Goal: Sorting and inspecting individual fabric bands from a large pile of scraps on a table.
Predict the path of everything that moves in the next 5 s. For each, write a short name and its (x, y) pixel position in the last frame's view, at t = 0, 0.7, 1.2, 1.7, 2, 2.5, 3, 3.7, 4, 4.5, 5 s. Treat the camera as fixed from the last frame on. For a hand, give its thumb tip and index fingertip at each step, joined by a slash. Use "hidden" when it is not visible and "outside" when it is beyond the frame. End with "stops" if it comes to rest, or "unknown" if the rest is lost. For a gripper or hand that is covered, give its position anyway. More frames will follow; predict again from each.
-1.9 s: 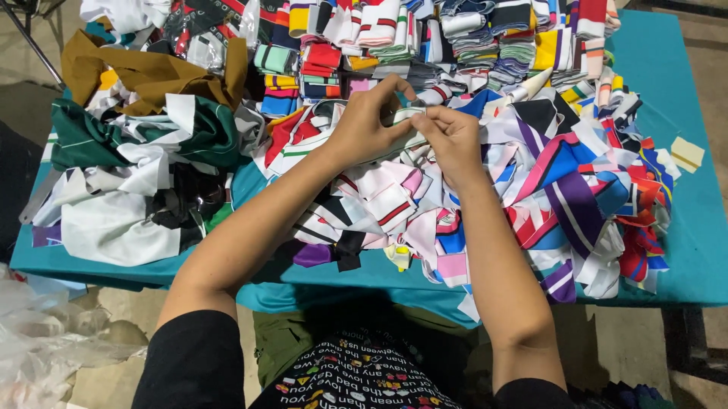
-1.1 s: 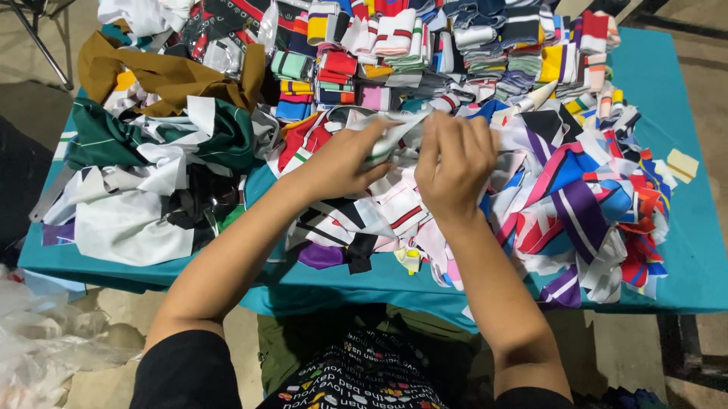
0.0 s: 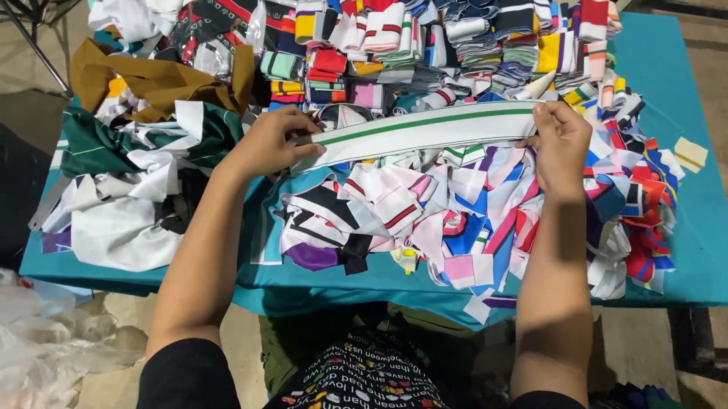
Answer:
white fabric band with green stripe: (421, 130) (429, 135) (447, 140) (431, 159) (442, 136) (434, 135) (413, 136) (338, 143) (365, 140) (378, 137) (367, 136)
left hand: (323, 151)/(320, 136) (327, 161)/(331, 162) (363, 179)/(374, 180) (354, 172)/(368, 166) (370, 200)/(378, 201) (329, 138)/(335, 136) (340, 128)/(338, 131) (341, 129)/(344, 139) (345, 141)/(346, 142) (339, 134)/(348, 121) (330, 126)/(348, 125)
right hand: (535, 105)/(528, 108) (549, 103)/(540, 107) (546, 132)/(543, 130) (535, 149)/(530, 146) (550, 104)/(542, 110) (560, 117)/(558, 114) (504, 109)/(504, 107) (347, 126)/(333, 131) (393, 139)/(382, 114) (398, 85)/(413, 136) (382, 139)/(377, 138)

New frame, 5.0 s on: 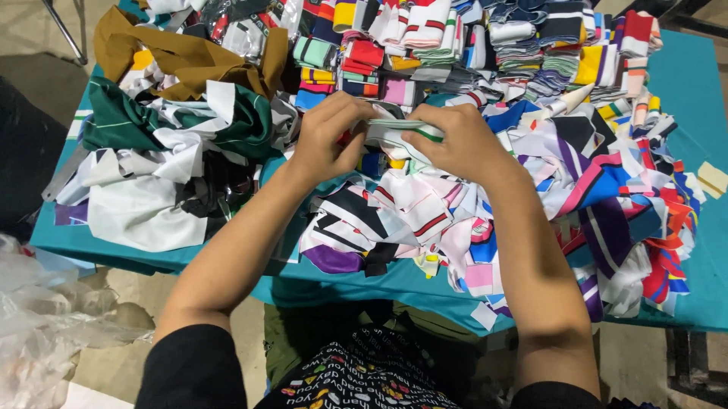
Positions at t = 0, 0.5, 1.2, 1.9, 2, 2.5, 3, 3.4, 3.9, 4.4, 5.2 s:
white fabric band with green stripe: (398, 132) (433, 130) (429, 142) (430, 150) (431, 156) (434, 156) (436, 153) (435, 145) (436, 145) (423, 149) (397, 153)
left hand: (363, 119)/(382, 119) (417, 134)/(426, 117) (392, 141)/(407, 131) (392, 144)/(406, 136) (393, 149)/(407, 142) (395, 150)/(410, 140) (393, 147)/(401, 136) (390, 140)/(398, 136) (395, 145)/(403, 143) stops
right hand: (412, 136)/(407, 135) (453, 145)/(449, 140) (457, 149)/(450, 143) (468, 153)/(452, 150) (465, 159)/(450, 155) (470, 170)/(456, 156) (477, 162)/(473, 163) (486, 136)/(485, 135) (494, 126)/(490, 129) (462, 117)/(466, 111) (416, 160)/(414, 141)

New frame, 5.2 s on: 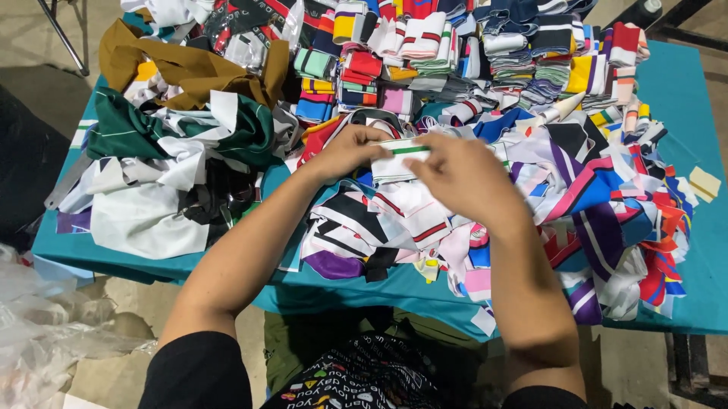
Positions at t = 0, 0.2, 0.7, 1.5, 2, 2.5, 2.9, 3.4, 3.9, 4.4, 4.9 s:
white fabric band with green stripe: (396, 159) (399, 157) (416, 152) (411, 143) (414, 138) (417, 143) (411, 149) (415, 147) (410, 144) (429, 132) (425, 138)
left hand: (393, 152)/(399, 152) (392, 156)/(403, 149) (396, 156)/(404, 147) (395, 144)/(396, 136) (397, 146)/(387, 145) (405, 149)/(404, 138) (404, 157)/(404, 150) (399, 151)/(409, 144) (395, 153)/(405, 126) (416, 143)/(424, 130) (408, 152)/(412, 142)
right hand: (415, 165)/(413, 146) (430, 157)/(416, 136) (420, 154)/(402, 121) (431, 143)/(415, 139) (441, 139)/(424, 134) (444, 138)/(425, 139) (433, 148)/(406, 129) (432, 138)/(419, 141) (429, 145)/(424, 127) (442, 134)/(442, 113) (448, 141)/(423, 110)

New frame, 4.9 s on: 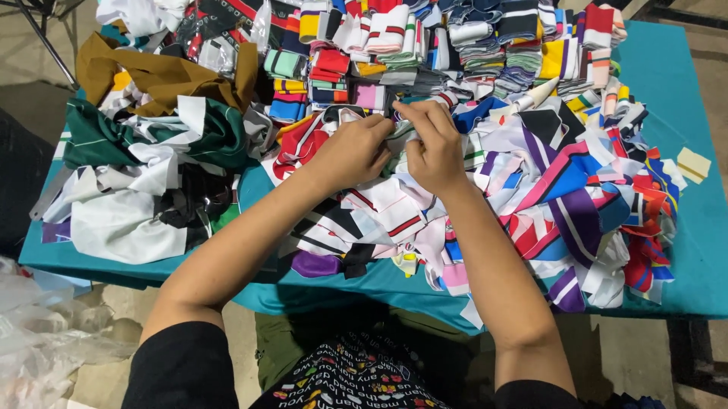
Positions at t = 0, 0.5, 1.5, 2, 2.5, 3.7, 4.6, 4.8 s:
white fabric band with green stripe: (400, 133) (407, 139) (382, 137) (359, 120) (367, 128) (373, 135) stops
left hand: (385, 149)/(389, 138) (401, 157)/(399, 156) (382, 135)/(386, 120) (360, 131)/(363, 107) (358, 128)/(366, 114) (365, 127)/(367, 117) (359, 124)/(363, 110) (359, 126)/(365, 105)
right hand: (423, 135)/(394, 105) (423, 133)/(420, 122) (387, 128)/(384, 129) (370, 109)/(373, 107) (379, 114)/(375, 119) (378, 131)/(374, 119) (392, 127)/(368, 126) (393, 126)/(365, 122)

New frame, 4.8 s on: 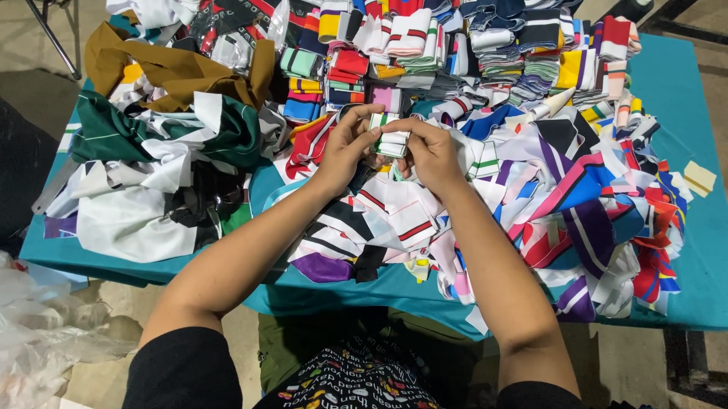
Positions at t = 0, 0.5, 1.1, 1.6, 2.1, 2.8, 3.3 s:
white fabric band with green stripe: (390, 136) (396, 138) (406, 136) (407, 135) (402, 135) (391, 134) (392, 145)
left hand: (375, 128)/(380, 107) (385, 138)/(382, 105) (397, 150)/(394, 117) (398, 148)/(399, 138) (391, 143)/(398, 132) (379, 126)/(388, 130) (377, 145)/(376, 128)
right hand: (409, 130)/(382, 125) (406, 133)/(391, 115) (403, 124)/(402, 114) (406, 119)/(405, 111) (402, 127)/(394, 116) (388, 144)/(383, 132) (398, 127)/(393, 125)

